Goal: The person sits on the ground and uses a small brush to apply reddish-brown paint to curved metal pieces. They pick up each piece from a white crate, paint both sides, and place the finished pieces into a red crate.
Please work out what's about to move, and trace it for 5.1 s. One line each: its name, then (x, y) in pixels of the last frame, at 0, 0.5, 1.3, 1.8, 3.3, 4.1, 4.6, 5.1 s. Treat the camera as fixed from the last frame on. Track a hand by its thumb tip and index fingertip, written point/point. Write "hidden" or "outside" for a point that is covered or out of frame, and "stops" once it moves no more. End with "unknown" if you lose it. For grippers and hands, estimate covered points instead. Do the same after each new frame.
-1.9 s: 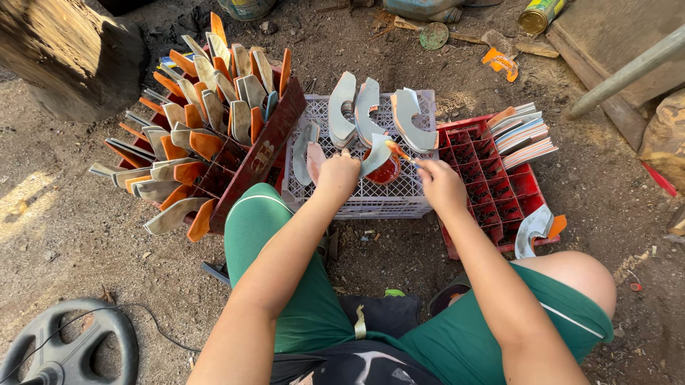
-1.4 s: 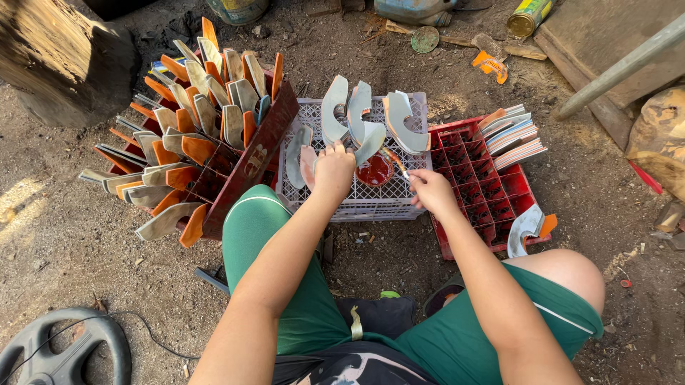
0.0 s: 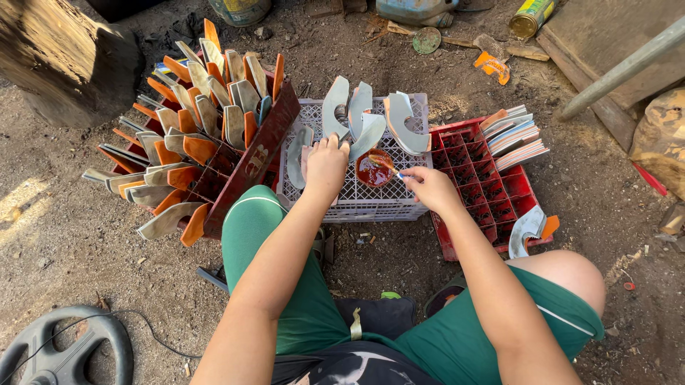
small blue-handled brush: (394, 170) (396, 160) (398, 167) (398, 169) (409, 138) (403, 149) (391, 155) (399, 155)
grey curved metal piece: (369, 134) (375, 146) (376, 169) (375, 173) (351, 155) (349, 164) (341, 160) (356, 174)
left hand: (341, 156)/(344, 146) (342, 165)/(346, 158) (340, 172)/(351, 167) (341, 173)/(354, 168) (343, 161)/(360, 156) (338, 166)/(358, 165) (330, 162)/(351, 158) (343, 171)/(365, 176)
right hand: (405, 180)/(402, 173) (409, 170)/(406, 161) (417, 177)/(414, 167) (416, 180)/(412, 170) (418, 152)/(414, 147) (408, 161)/(408, 156) (405, 162)/(407, 160) (402, 165)/(401, 158)

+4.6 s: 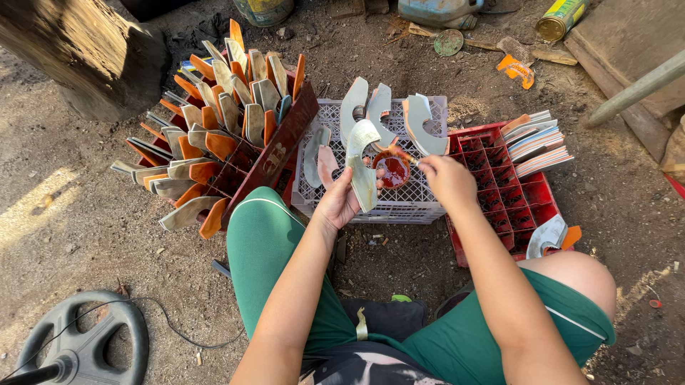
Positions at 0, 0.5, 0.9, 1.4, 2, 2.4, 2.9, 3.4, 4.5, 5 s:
small blue-handled brush: (409, 159) (418, 159) (392, 179) (416, 164) (421, 154) (412, 160) (417, 177) (433, 157) (412, 182) (411, 183)
grey curved metal piece: (359, 163) (373, 176) (370, 177) (370, 177) (365, 175) (365, 174) (362, 168) (359, 166) (364, 161) (371, 165)
left hand: (348, 164)/(369, 160) (360, 174)/(382, 180) (359, 173)/(380, 180) (360, 179)/(379, 183) (357, 174)/(374, 176) (360, 174)/(376, 176) (354, 170)/(373, 171) (351, 167)/(372, 169) (353, 164)/(374, 164) (359, 167)/(380, 169)
right hand: (423, 167)/(425, 165) (420, 170)/(420, 162) (408, 188)/(408, 178) (420, 168)/(420, 164) (427, 168)/(426, 160) (420, 172)/(421, 163) (420, 184)/(421, 178) (442, 167)/(442, 157) (416, 191)/(420, 180) (415, 191)/(420, 182)

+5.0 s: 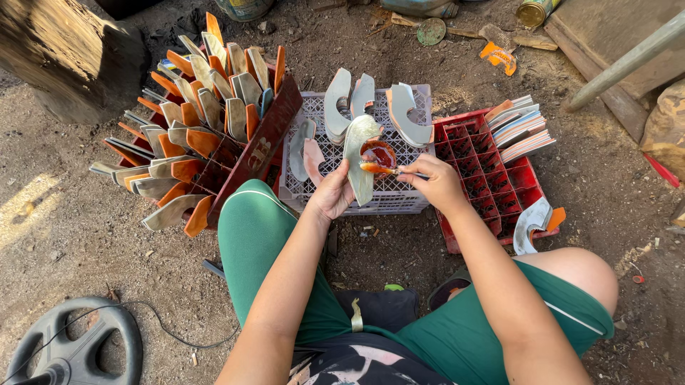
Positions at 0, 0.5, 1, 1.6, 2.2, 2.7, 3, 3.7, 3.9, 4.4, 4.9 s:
small blue-handled brush: (394, 171) (395, 172) (390, 176) (376, 197) (417, 146) (392, 166) (384, 166) (372, 167) (382, 166) stops
grey curved metal piece: (355, 156) (358, 156) (348, 152) (344, 152) (365, 171) (333, 131) (342, 140) (223, 126) (222, 122) hidden hidden
left hand: (343, 158)/(365, 159) (344, 158)/(364, 155) (337, 156)/(356, 152) (332, 153)/(353, 150) (351, 166)/(373, 171) (337, 148)/(337, 147) (343, 138)/(348, 140) (190, 135)/(187, 122) (183, 145)/(182, 135) (187, 144)/(214, 129) (200, 150)/(225, 137)
right hand: (400, 179)/(404, 169) (402, 181)/(403, 171) (396, 187)/(395, 179) (387, 206)/(384, 199) (418, 159)/(419, 149) (400, 176)/(416, 168) (385, 169)/(400, 160) (368, 154)/(379, 138) (354, 136)/(363, 118) (234, 97)/(239, 86) (186, 121)/(189, 114)

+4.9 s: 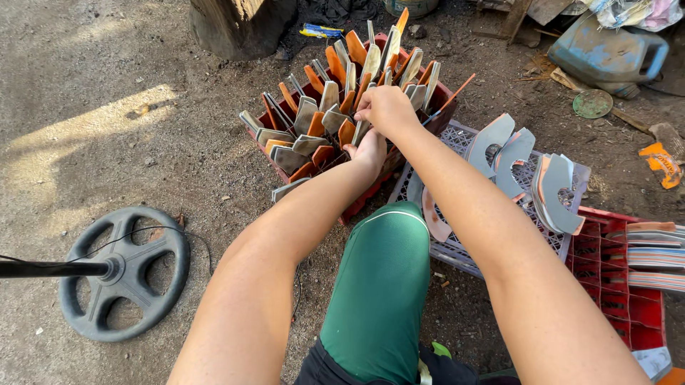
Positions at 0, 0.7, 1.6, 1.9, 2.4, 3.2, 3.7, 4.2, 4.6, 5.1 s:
small blue-handled brush: (539, 257) (539, 257) (539, 257) (539, 257) (551, 267) (546, 262) (546, 259) (551, 260) (634, 276) (582, 288)
pinkish curved metal piece: (431, 217) (431, 217) (431, 217) (442, 211) (438, 212) (436, 227) (467, 228) (481, 234) (504, 188) (518, 192)
left hand: (342, 142)/(366, 138) (332, 166)/(336, 159) (424, 177)/(426, 154) (485, 234)/(465, 226) (445, 239)/(432, 237) (449, 262)/(442, 252) (472, 265)/(466, 253) (481, 272)/(477, 257) (494, 235)/(493, 225) (506, 230)/(511, 219)
right hand: (357, 118)/(362, 111) (360, 123)/(366, 117) (487, 158)/(492, 149) (570, 276)/(572, 270) (549, 275)/(559, 264) (542, 277)/(550, 267) (542, 267)/(546, 265) (546, 263)/(553, 265) (619, 286)/(629, 278) (577, 295)/(576, 285)

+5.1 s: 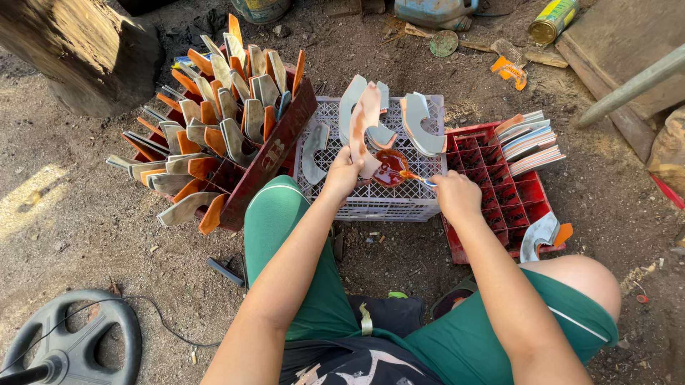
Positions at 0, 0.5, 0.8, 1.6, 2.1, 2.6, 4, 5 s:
small blue-handled brush: (420, 179) (430, 139) (416, 175) (415, 147) (414, 158) (411, 155) (425, 156) (418, 153)
pinkish curved metal piece: (361, 126) (342, 129) (351, 135) (343, 136) (358, 138) (380, 148) (377, 143) (384, 152)
left hand: (362, 160)/(364, 151) (349, 161)/(349, 147) (355, 165)/(358, 155) (349, 170)/(347, 146) (353, 168)/(357, 151) (373, 167)/(376, 158) (363, 161)/(363, 164) (374, 173)/(371, 166)
right hand: (433, 189)/(430, 181) (443, 164)/(448, 154) (427, 186)/(428, 179) (432, 172)/(435, 159) (427, 167)/(412, 172) (419, 170)/(423, 168) (442, 169)/(435, 166) (424, 172)/(425, 164)

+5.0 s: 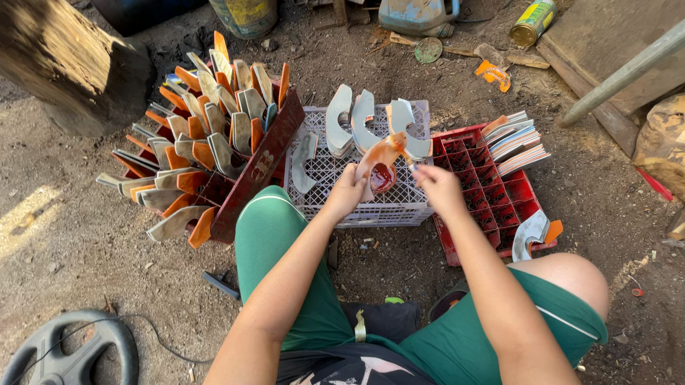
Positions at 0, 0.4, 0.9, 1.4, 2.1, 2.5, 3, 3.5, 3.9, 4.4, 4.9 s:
small blue-handled brush: (408, 158) (418, 156) (384, 170) (412, 148) (435, 156) (415, 159) (399, 169) (398, 169) (412, 159) (412, 166) (399, 175)
pinkish curved metal piece: (374, 158) (363, 151) (369, 155) (369, 138) (381, 145) (385, 153) (384, 149) (387, 153) (389, 155) (382, 155) (383, 150)
left hand: (364, 179)/(362, 172) (362, 170)/(361, 166) (366, 176)/(363, 171) (361, 160)/(364, 149) (369, 171)/(364, 163) (360, 180)/(365, 160) (362, 180)/(365, 159) (364, 183)/(367, 162) (364, 185)/(366, 162) (364, 179)/(343, 138) (357, 177)/(347, 138)
right hand: (413, 175)/(413, 168) (425, 167)/(414, 167) (391, 180)/(387, 185) (419, 164)/(417, 159) (441, 159)/(432, 159) (416, 173)/(417, 167) (417, 172)/(419, 167) (408, 175)/(411, 168) (417, 170)/(419, 165) (415, 179)/(416, 170) (413, 177)/(413, 169)

